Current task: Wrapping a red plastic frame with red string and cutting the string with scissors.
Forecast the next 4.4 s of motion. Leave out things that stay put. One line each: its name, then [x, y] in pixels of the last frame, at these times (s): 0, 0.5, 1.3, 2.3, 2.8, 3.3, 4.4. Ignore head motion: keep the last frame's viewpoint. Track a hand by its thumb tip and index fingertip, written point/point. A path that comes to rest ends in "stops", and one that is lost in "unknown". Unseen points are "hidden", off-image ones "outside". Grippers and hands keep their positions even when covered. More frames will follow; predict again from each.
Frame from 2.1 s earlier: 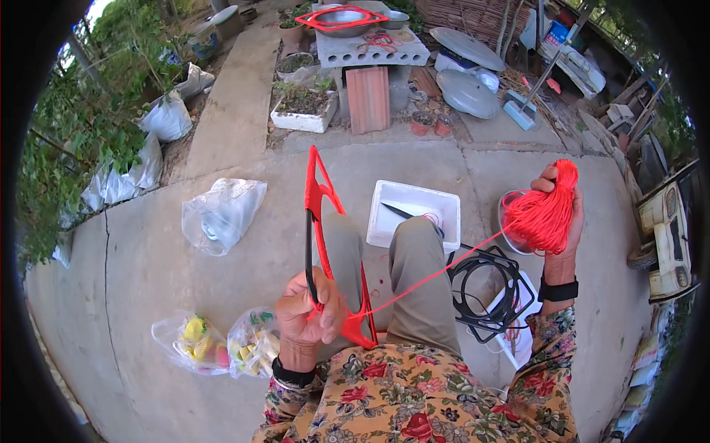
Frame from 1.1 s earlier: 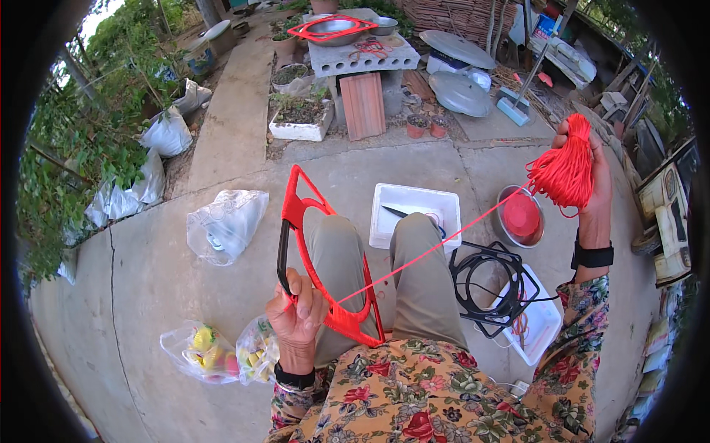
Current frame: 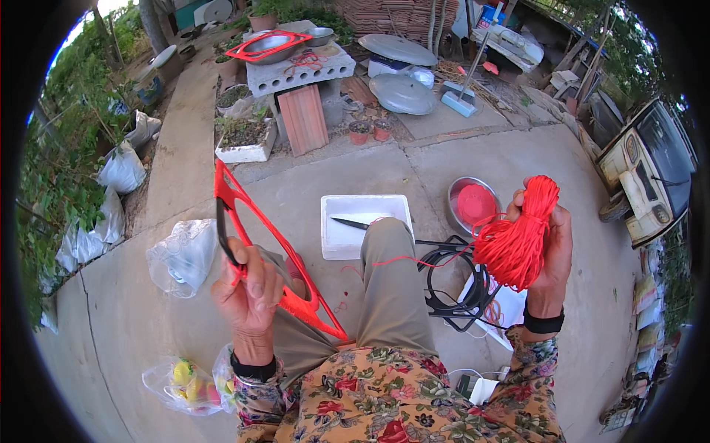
square frame wrapped in red string: [270, 250] [155, 213] [274, 281] [271, 286] [264, 287] stops
bundle of red string: [519, 239] [539, 118] [386, 214] [354, 232] stops
left hand: [220, 264]/[237, 262] [187, 308]/[218, 285] [351, 264]/[352, 270] [331, 256]/[335, 264] [337, 260]/[342, 268] [340, 266]/[346, 276] [344, 273]/[349, 279]
right hand: [555, 202]/[527, 182] [569, 91]/[544, 68] [387, 203]/[385, 194] unknown

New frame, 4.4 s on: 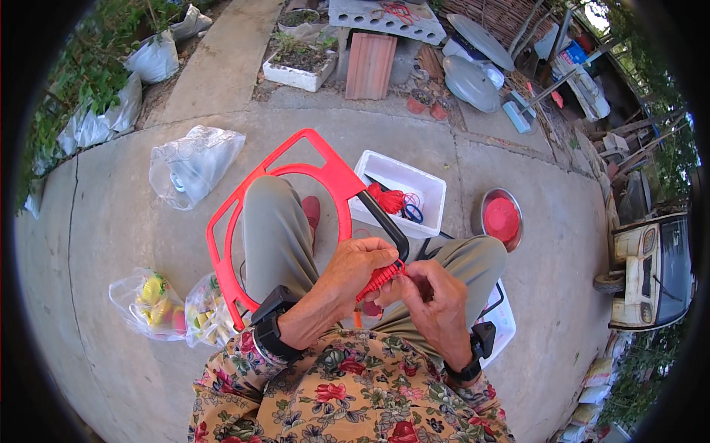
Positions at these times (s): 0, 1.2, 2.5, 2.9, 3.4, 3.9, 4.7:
square frame wrapped in red string: [291, 233] [289, 233] [283, 248] [253, 233] [275, 264] [285, 261] [291, 258]
left hand: [395, 250]/[397, 259] [389, 253]/[393, 256] [329, 291]/[343, 279] [374, 250]/[378, 233] [386, 281]/[389, 263] [410, 292]/[414, 289] [411, 292]/[407, 292]
right hand: [403, 280]/[413, 275] [424, 261]/[417, 257] [378, 203]/[361, 198] [415, 142]/[379, 135] [399, 173]/[371, 176] [418, 188]/[390, 198] [422, 205]/[392, 214]

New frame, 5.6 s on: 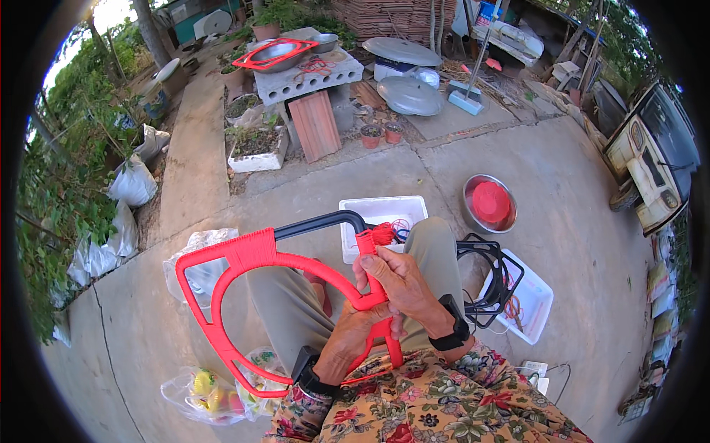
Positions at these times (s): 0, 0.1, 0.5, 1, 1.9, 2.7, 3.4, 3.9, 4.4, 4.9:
square frame wrapped in red string: [286, 310] [289, 311] [294, 305] [298, 304] [303, 305] [305, 305] [302, 304] [309, 304] [311, 311] [305, 312]
left hand: [396, 306]/[394, 297] [397, 304]/[395, 297] [395, 300]/[394, 301] [397, 302]/[397, 301] [393, 297]/[394, 293] [398, 305]/[390, 283] [383, 303]/[385, 293] [340, 212]/[331, 210] [340, 224]/[337, 217] [346, 220]/[340, 214]
right hand: [369, 260]/[359, 271] [371, 262]/[361, 275] [384, 237]/[357, 244] [374, 239]/[361, 257] [380, 274]/[366, 276] [379, 261]/[371, 274] [374, 261]/[361, 263] [372, 265]/[361, 273] [372, 267]/[360, 278] [363, 229]/[349, 245]

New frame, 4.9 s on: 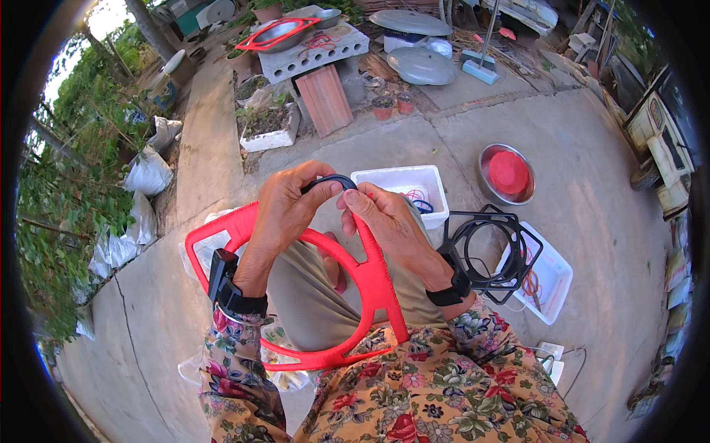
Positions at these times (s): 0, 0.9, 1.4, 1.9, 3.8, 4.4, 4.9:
square frame wrapped in red string: [297, 281] [293, 288] [294, 286] [294, 286] [299, 280] [324, 257] [332, 260]
left hand: [338, 185]/[333, 180] [323, 189]/[321, 184] [324, 188]/[323, 181] [329, 187]/[327, 182] [344, 183]/[340, 179] [374, 247]/[374, 242] [394, 255]/[394, 250]
right hand: [353, 193]/[343, 211] [371, 209]/[344, 218] [357, 217]/[346, 228] [373, 212]/[354, 222] [370, 233]/[358, 237] [407, 218]/[393, 224] [412, 224]/[398, 227]

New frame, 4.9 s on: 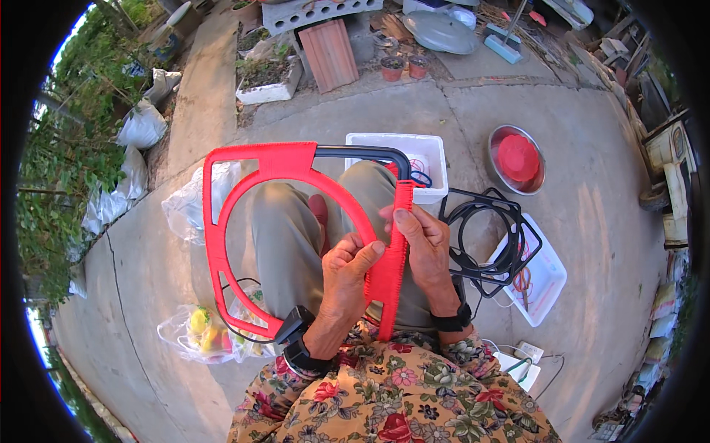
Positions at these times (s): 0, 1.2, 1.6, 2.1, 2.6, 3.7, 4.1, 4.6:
square frame wrapped in red string: [304, 244] [310, 230] [284, 233] [278, 242] [289, 240] [290, 235] [292, 236] [296, 236]
left hand: [376, 245]/[376, 238] [346, 187]/[360, 183] [306, 167]/[332, 217] [324, 185]/[345, 233] [353, 186]/[367, 229] [338, 165]/[355, 214] [321, 158]/[339, 198] [324, 156]/[340, 194]
right hand: [400, 212]/[384, 213] [406, 212]/[388, 212] [389, 265]/[380, 234] [389, 273]/[380, 257] [396, 270]/[395, 254] [399, 267]/[387, 246] [405, 266]/[397, 253] [405, 250]/[402, 249]

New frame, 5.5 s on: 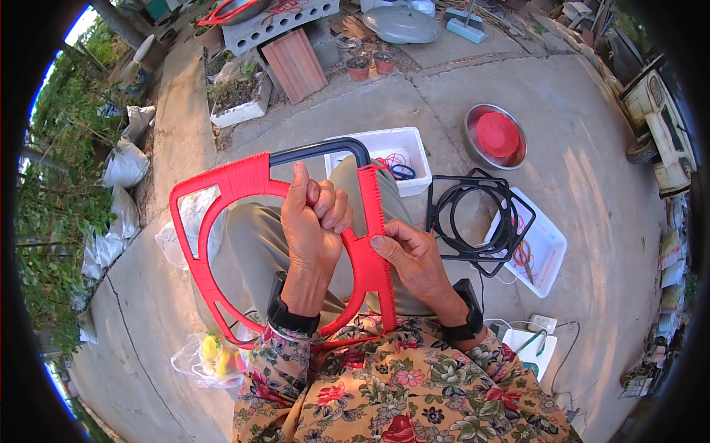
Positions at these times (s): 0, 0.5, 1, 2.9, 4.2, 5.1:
square frame wrapped in red string: [284, 246] [283, 246] [284, 248] [257, 272] [266, 242] [290, 230]
left hand: [294, 163]/[312, 196] [293, 164]/[312, 198] [291, 166]/[309, 199] [261, 242]/[265, 216] [217, 321]/[219, 308] [236, 317]/[241, 306]
right hand: [378, 240]/[374, 239] [366, 242]/[366, 245] [367, 241]/[364, 242] [363, 281]/[359, 294] [361, 213]/[356, 235] [394, 218]/[400, 237]

